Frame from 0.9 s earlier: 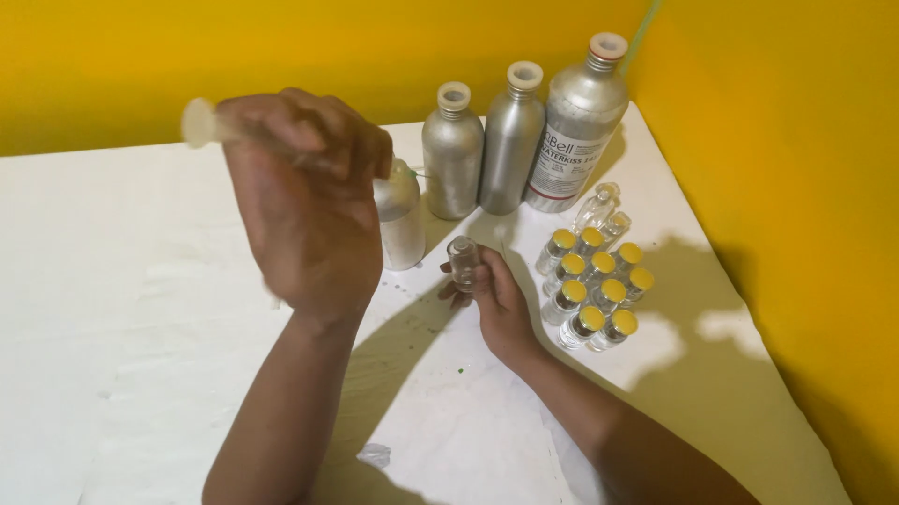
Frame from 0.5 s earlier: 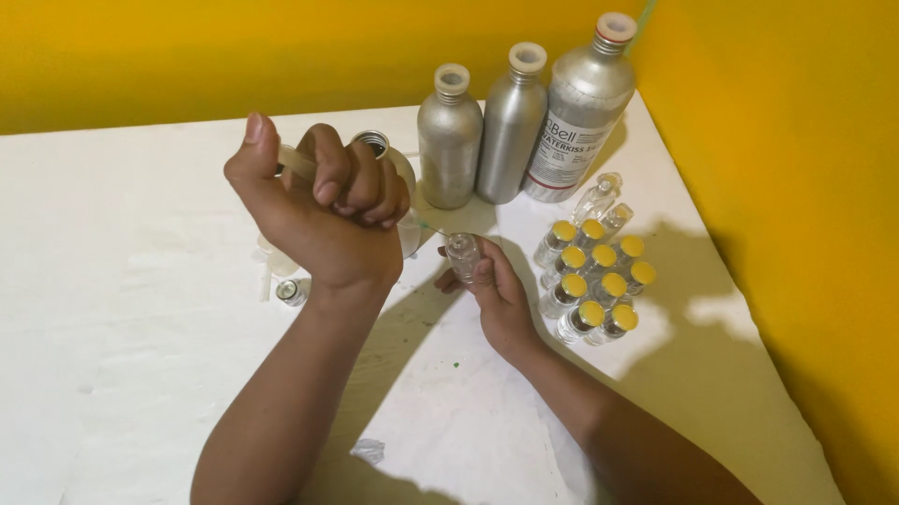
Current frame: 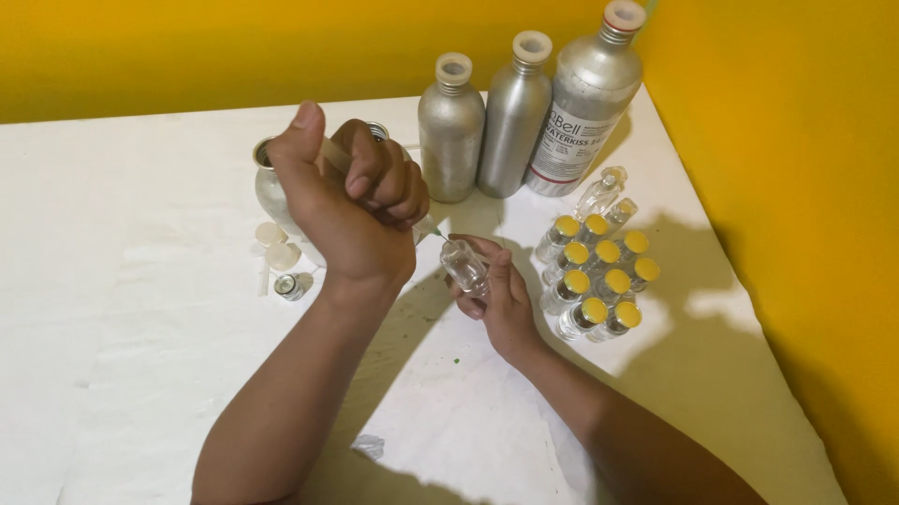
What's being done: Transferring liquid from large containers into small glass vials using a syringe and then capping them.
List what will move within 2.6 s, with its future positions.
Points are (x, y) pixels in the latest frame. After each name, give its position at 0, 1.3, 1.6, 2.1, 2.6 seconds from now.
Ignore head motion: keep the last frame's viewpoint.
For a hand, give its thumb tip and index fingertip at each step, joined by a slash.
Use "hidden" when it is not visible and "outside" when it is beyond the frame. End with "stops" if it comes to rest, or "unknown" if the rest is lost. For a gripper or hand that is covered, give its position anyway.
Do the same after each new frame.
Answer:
small clear glass vial: (465, 268) (458, 262) (462, 263) (448, 256) (454, 261)
left hand: (300, 120)/(343, 198) (320, 124)/(347, 196) (322, 120)/(346, 194) (308, 122)/(334, 194) (311, 124)/(334, 197)
right hand: (508, 250)/(455, 239) (479, 242)/(459, 293) (479, 242)/(469, 297) (457, 283)/(448, 244) (483, 242)/(456, 292)

